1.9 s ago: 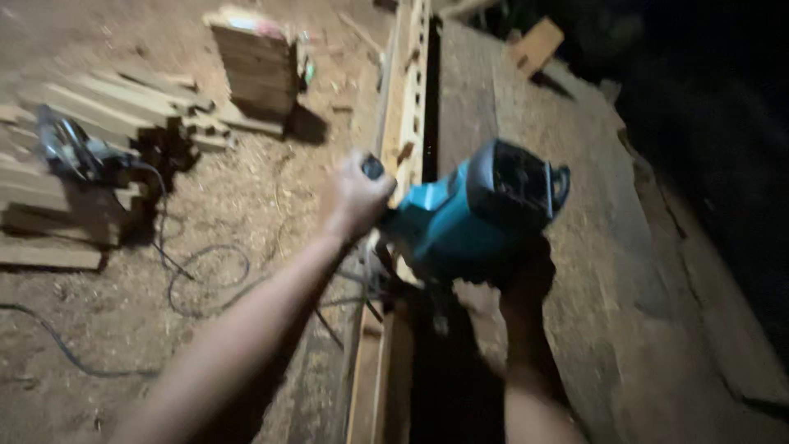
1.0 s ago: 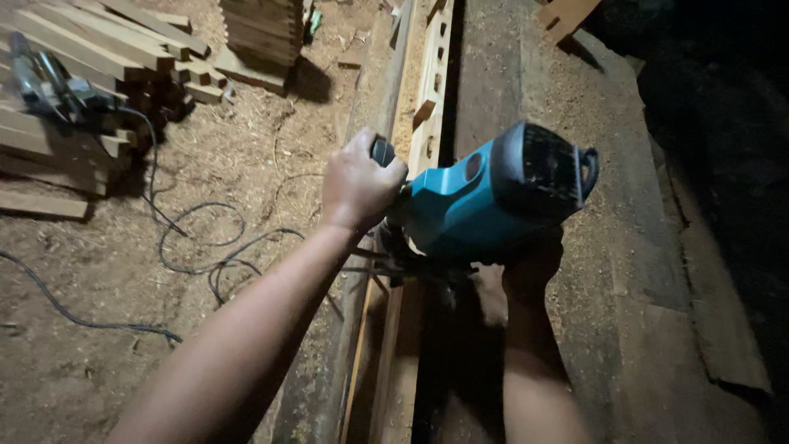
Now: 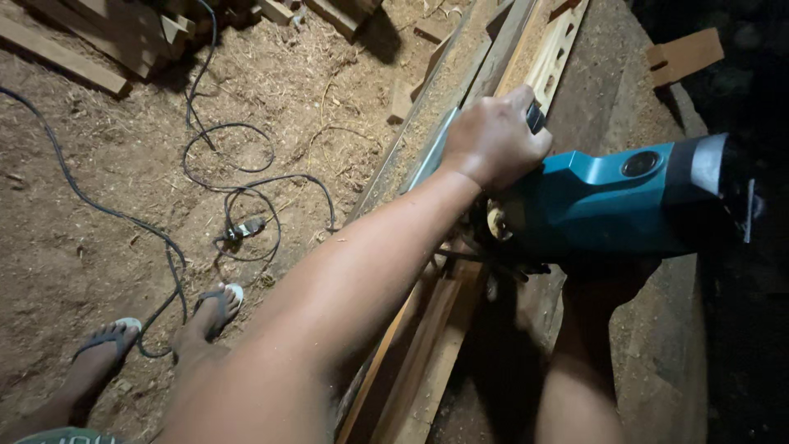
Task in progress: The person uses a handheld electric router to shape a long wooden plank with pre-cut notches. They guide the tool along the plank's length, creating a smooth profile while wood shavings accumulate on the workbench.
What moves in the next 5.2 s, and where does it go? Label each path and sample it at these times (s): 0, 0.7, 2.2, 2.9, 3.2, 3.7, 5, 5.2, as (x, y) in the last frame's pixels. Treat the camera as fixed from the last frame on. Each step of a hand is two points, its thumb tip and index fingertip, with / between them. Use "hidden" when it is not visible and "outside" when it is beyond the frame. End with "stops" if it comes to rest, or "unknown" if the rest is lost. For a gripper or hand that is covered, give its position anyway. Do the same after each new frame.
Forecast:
teal and black electric router: (607, 207) (603, 215) (582, 201) (572, 206) (581, 200) (569, 201) (582, 196) (580, 189)
left hand: (538, 131)/(525, 109) (547, 128)/(525, 107) (537, 124)/(515, 119) (533, 127)/(506, 119) (538, 130)/(510, 121) (539, 111)/(510, 125) (529, 113)/(519, 129) (531, 115)/(520, 131)
right hand: (657, 250)/(650, 208) (650, 240)/(629, 206) (636, 244)/(610, 232) (630, 244)/(606, 226) (640, 239)/(609, 231) (626, 231)/(606, 232) (621, 233)/(605, 233) (636, 221)/(616, 225)

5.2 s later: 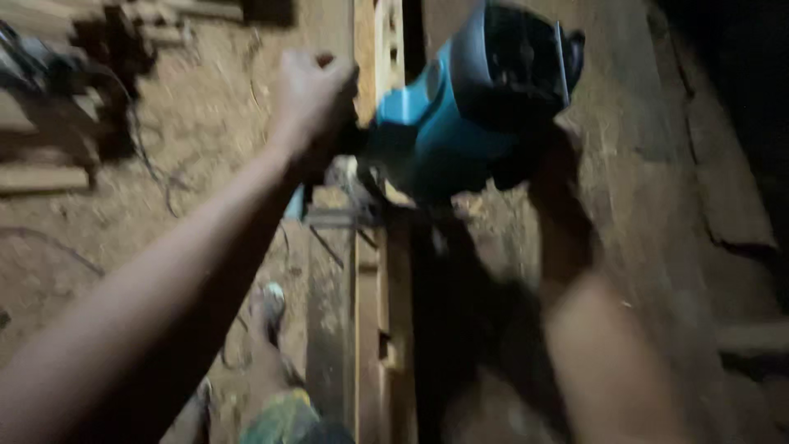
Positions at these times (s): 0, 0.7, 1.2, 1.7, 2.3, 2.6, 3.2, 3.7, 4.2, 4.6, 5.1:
teal and black electric router: (459, 117) (465, 126) (442, 146) (449, 119) (471, 123) (463, 142) (454, 148) (455, 142) (453, 163) (454, 154) (448, 156)
left hand: (348, 75)/(347, 99) (348, 68)/(348, 98) (349, 68)/(346, 94) (339, 77)/(338, 102) (346, 85)/(346, 111) (344, 92)/(340, 118) (369, 118)/(353, 104) (352, 100)/(344, 117) (350, 127)/(342, 118) (351, 135)/(344, 114) (345, 125)/(343, 121)
right hand: (545, 114)/(529, 126) (559, 107)/(533, 120) (514, 118)/(519, 138) (543, 132)/(528, 124) (528, 119)/(521, 130) (545, 121)/(526, 131) (532, 139)/(520, 133) (537, 137)/(515, 135) (516, 141)/(508, 132) (542, 137)/(517, 127) (540, 143)/(508, 142)

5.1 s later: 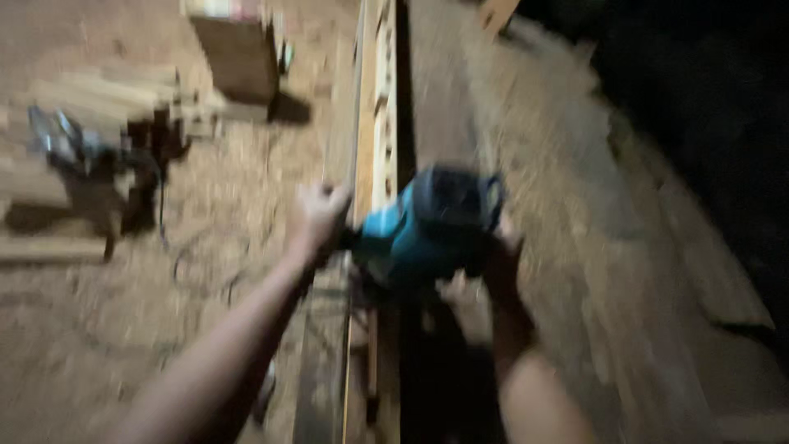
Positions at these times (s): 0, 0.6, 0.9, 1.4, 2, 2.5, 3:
left hand: (345, 207)/(344, 205) (348, 201)/(343, 213) (351, 196)/(347, 208) (349, 196)/(345, 200) (347, 185)/(344, 201) (344, 188)/(338, 200) (344, 176)/(347, 190)
right hand: (511, 221)/(485, 219) (497, 227)/(491, 225) (496, 223)/(493, 231) (498, 215)/(487, 222) (497, 206)/(487, 227) (503, 214)/(493, 231) unknown

